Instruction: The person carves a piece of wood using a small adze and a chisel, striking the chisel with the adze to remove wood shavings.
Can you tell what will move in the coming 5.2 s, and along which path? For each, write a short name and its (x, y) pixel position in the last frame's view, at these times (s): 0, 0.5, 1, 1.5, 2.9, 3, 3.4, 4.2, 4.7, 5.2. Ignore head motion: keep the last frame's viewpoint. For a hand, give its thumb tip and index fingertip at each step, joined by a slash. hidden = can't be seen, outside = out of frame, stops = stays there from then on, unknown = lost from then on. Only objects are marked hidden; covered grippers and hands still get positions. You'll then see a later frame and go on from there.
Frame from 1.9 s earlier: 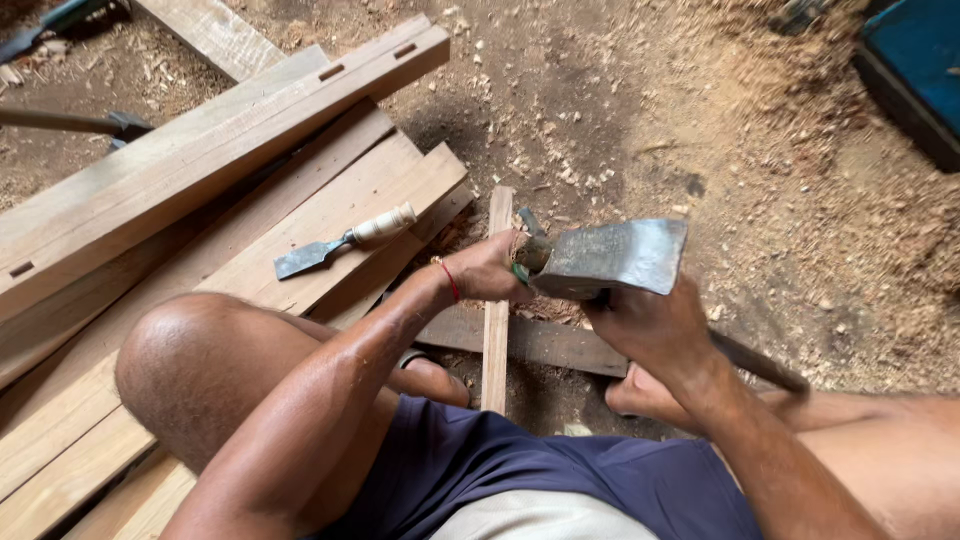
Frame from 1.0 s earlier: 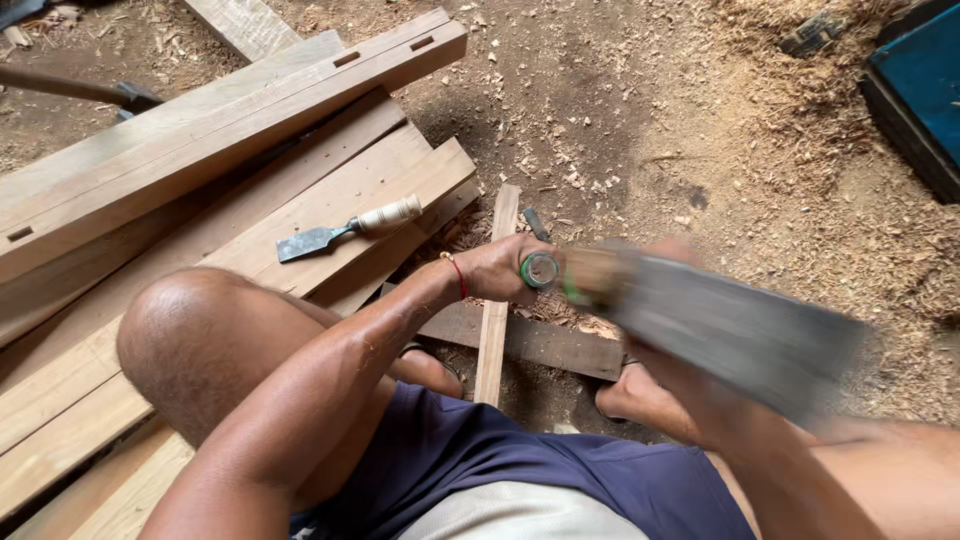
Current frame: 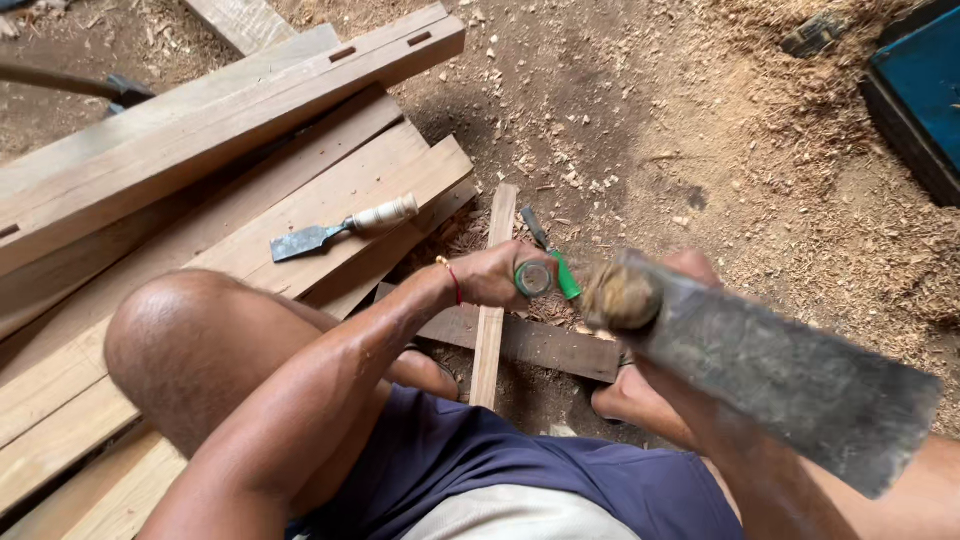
steel adze with wooden handle: (750, 360) (652, 313) (677, 332) (681, 324) (657, 309) (666, 297) (646, 309) (598, 292) (618, 277) (625, 282)
long green-handled chisel: (533, 279) (516, 278) (516, 167) (517, 200) (549, 237) (555, 245) (540, 246) hidden hidden (533, 256)
left hand: (523, 308)/(554, 292) (530, 309)/(534, 276) (559, 193)/(545, 176) (537, 231)/(539, 214) (542, 269)/(558, 256) (543, 274)/(561, 261) (542, 290)/(571, 258) (546, 291)/(579, 258) (547, 280)/(564, 266) (540, 275)/(544, 268)
right hand: (629, 302)/(631, 285) (582, 299)/(596, 298) (590, 305)/(599, 312) (585, 291)/(600, 301) (566, 291)/(578, 297) (573, 285)/(582, 293) (607, 333)/(618, 272) (606, 301)/(605, 270) (608, 286)/(607, 266) (597, 279)/(590, 263)

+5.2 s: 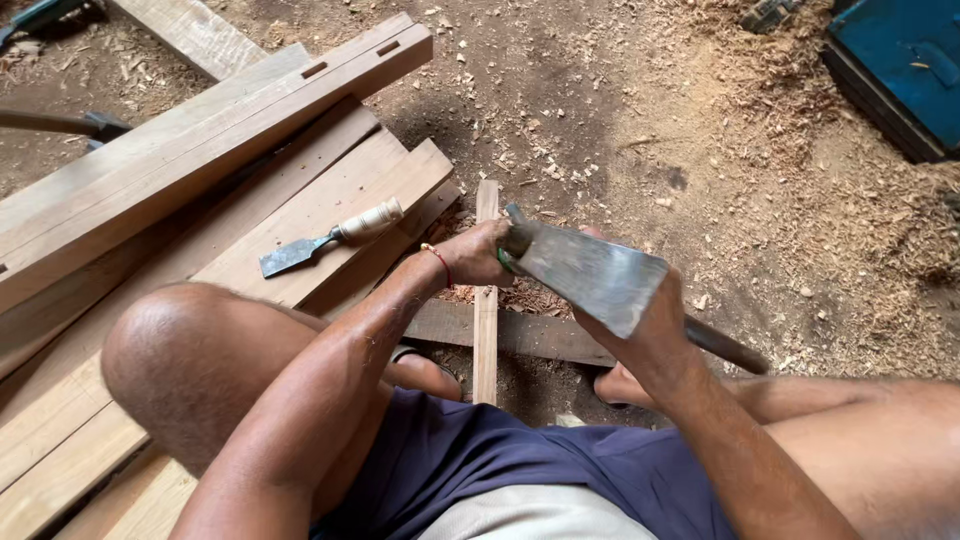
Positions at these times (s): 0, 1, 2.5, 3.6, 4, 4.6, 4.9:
steel adze with wooden handle: (593, 276) (650, 312) (594, 343) (583, 329) (460, 221) (471, 200) (485, 240)
long green-handled chisel: (507, 260) (467, 146) (426, 229) (435, 242) (443, 247) (453, 255) hidden
left hand: (516, 277)/(519, 270) (517, 138)/(502, 146) (432, 248)/(430, 222) (453, 265)/(450, 239) (468, 269)/(465, 246) (476, 267)/(477, 247) (497, 275)/(500, 259)
right hand: (565, 275)/(558, 261) (562, 284)/(566, 297) (505, 338)/(533, 336) (493, 318)/(510, 317) (504, 214)/(495, 201) (524, 213)/(530, 215) (537, 257)/(538, 251)

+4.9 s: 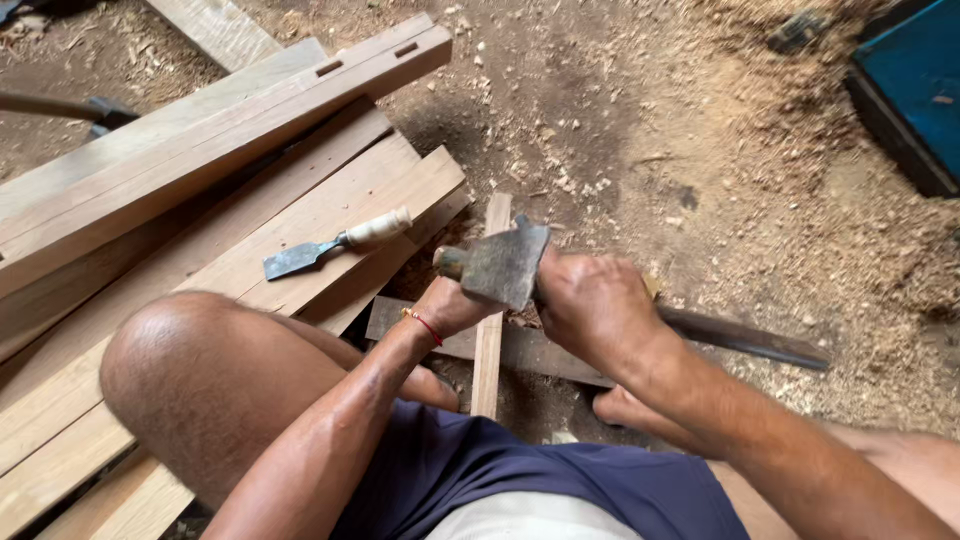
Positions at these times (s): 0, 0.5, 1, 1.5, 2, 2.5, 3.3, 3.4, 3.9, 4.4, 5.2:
steel adze with wooden handle: (510, 267) (531, 265) (529, 271) (560, 309) (667, 398) (680, 376) (686, 370) (687, 370) (687, 368) (704, 367) (705, 300)
long green-handled chisel: hidden hidden hidden hidden (559, 183) (617, 259) (618, 263) (618, 263) (619, 270) (616, 274) (588, 271)
left hand: (515, 296)/(518, 279) (526, 302)/(529, 285) (531, 292)/(533, 267) (507, 296)/(522, 265) (603, 216)/(580, 206) (633, 299)/(643, 240) (632, 302)/(639, 254) (630, 301)/(639, 258) (630, 309)/(645, 254) (620, 309)/(636, 270) (591, 302)/(622, 268)
right hand: (563, 288)/(563, 281) (570, 293)/(575, 291) (572, 290)/(573, 290) (568, 321)/(568, 285) (583, 341)/(598, 351) (602, 326)/(611, 342) (610, 326)/(620, 336) (610, 323)/(622, 335) (607, 321)/(618, 335) (621, 318)/(625, 333) (642, 284)/(656, 257)

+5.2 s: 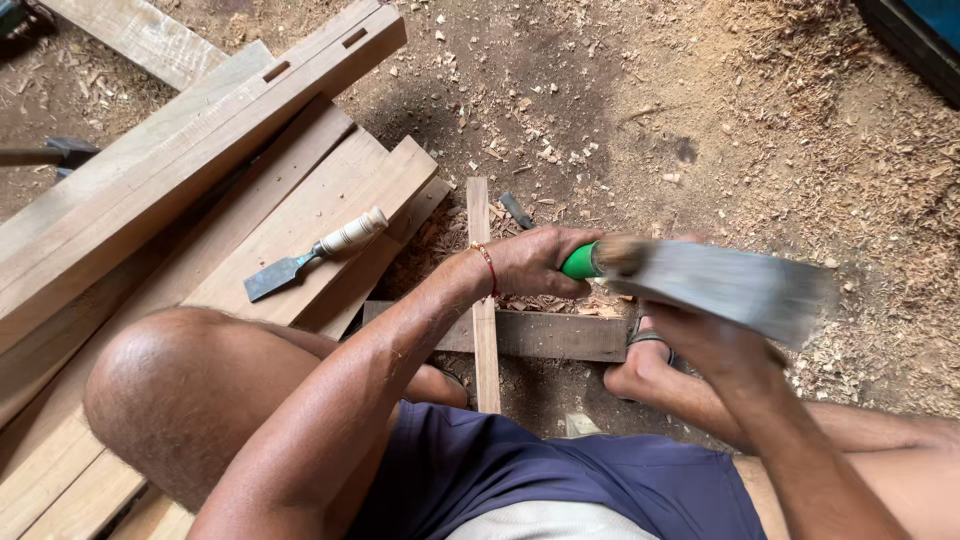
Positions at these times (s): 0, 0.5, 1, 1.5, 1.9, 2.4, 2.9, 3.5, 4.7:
steel adze with wooden handle: (708, 285) (831, 307) (818, 288) (803, 291) (797, 285) (730, 312) (622, 299) (673, 313) (673, 300)
long green-handled chisel: (581, 262) (590, 241) (597, 251) (597, 251) (601, 256) (566, 263) (527, 281) (515, 265) (503, 235)
left hand: (588, 296)/(616, 255) (610, 282)/(620, 241) (607, 287)/(618, 240) (605, 287)/(615, 248) (608, 290)/(617, 256) (581, 299)/(595, 265) (552, 315)/(573, 270) (534, 301)/(552, 262) (539, 259)/(524, 231)
right hand: (638, 273)/(649, 244) (693, 275)/(721, 276) (678, 281)/(699, 275) (667, 286)/(684, 278) (670, 287)/(683, 273) (635, 324)/(652, 277) (581, 292)/(588, 277) (594, 277)/(609, 264) (586, 255)/(604, 254)

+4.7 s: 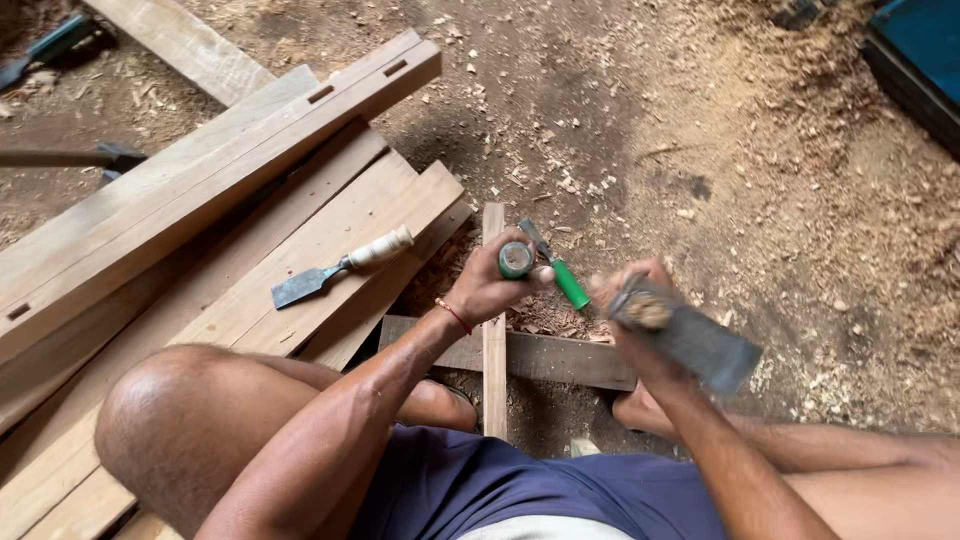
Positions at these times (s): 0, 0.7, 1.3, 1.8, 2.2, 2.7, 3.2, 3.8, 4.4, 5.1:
steel adze with wooden handle: (678, 330) (728, 284) (714, 293) (716, 290) (715, 284) (707, 274) (707, 278) (715, 278) (704, 281) (699, 279)
long green-handled chisel: (514, 261) (463, 270) (468, 221) (466, 188) (496, 235) stops
wide white-handled chisel: (343, 266) (343, 266) (343, 266) (343, 266) (343, 266) (341, 248) (401, 170) (491, 251) (483, 260) (495, 282)
left hand: (549, 285)/(535, 258) (516, 268)/(492, 264) (503, 151)/(496, 162) (485, 188)/(470, 152) (485, 337)/(455, 283) (380, 249)/(363, 218) (445, 196)/(429, 181) (524, 279)/(529, 251) (523, 287)/(537, 255) (521, 308)/(553, 280)
right hand: (594, 283)/(612, 283) (672, 253)/(678, 247) (660, 263)/(667, 256) (664, 264)/(673, 256) (662, 265)/(670, 261) (653, 257)/(659, 254) (652, 262)/(650, 257) (655, 263)/(655, 257) (646, 268)/(647, 260) (642, 268)/(641, 259)

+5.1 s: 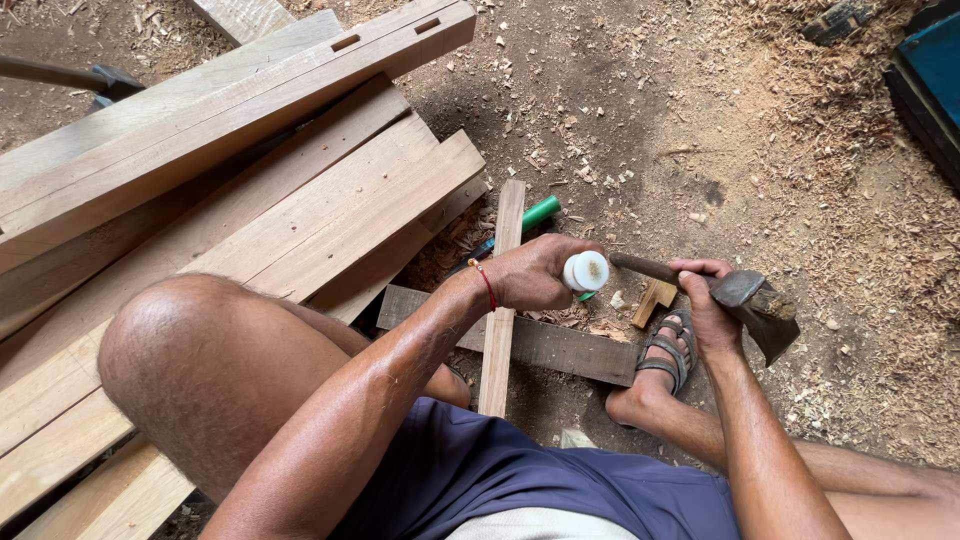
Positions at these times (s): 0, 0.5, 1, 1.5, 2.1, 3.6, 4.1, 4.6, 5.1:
steel adze with wooden handle: (742, 297) (741, 296) (741, 296) (732, 297) (753, 301) (651, 289) (671, 294) (712, 322) (719, 327)
wide white-handled chisel: (582, 272) (583, 274) (582, 273) (581, 276) (579, 280) (555, 285) (558, 284) stops
left hand: (571, 301)/(609, 277) (575, 300)/(606, 280) (576, 301)/(608, 279) (570, 303)/(605, 280) (562, 305)/(595, 288) (576, 316)/(595, 290) (577, 317)/(588, 292) stops
right hand: (684, 277)/(684, 268) (683, 279)/(681, 272) (682, 278)/(679, 270) (674, 278)/(673, 269) (660, 267)/(666, 284) (613, 305)/(617, 302) (629, 307)/(630, 286) (619, 309)/(617, 289) (627, 311)/(630, 287)

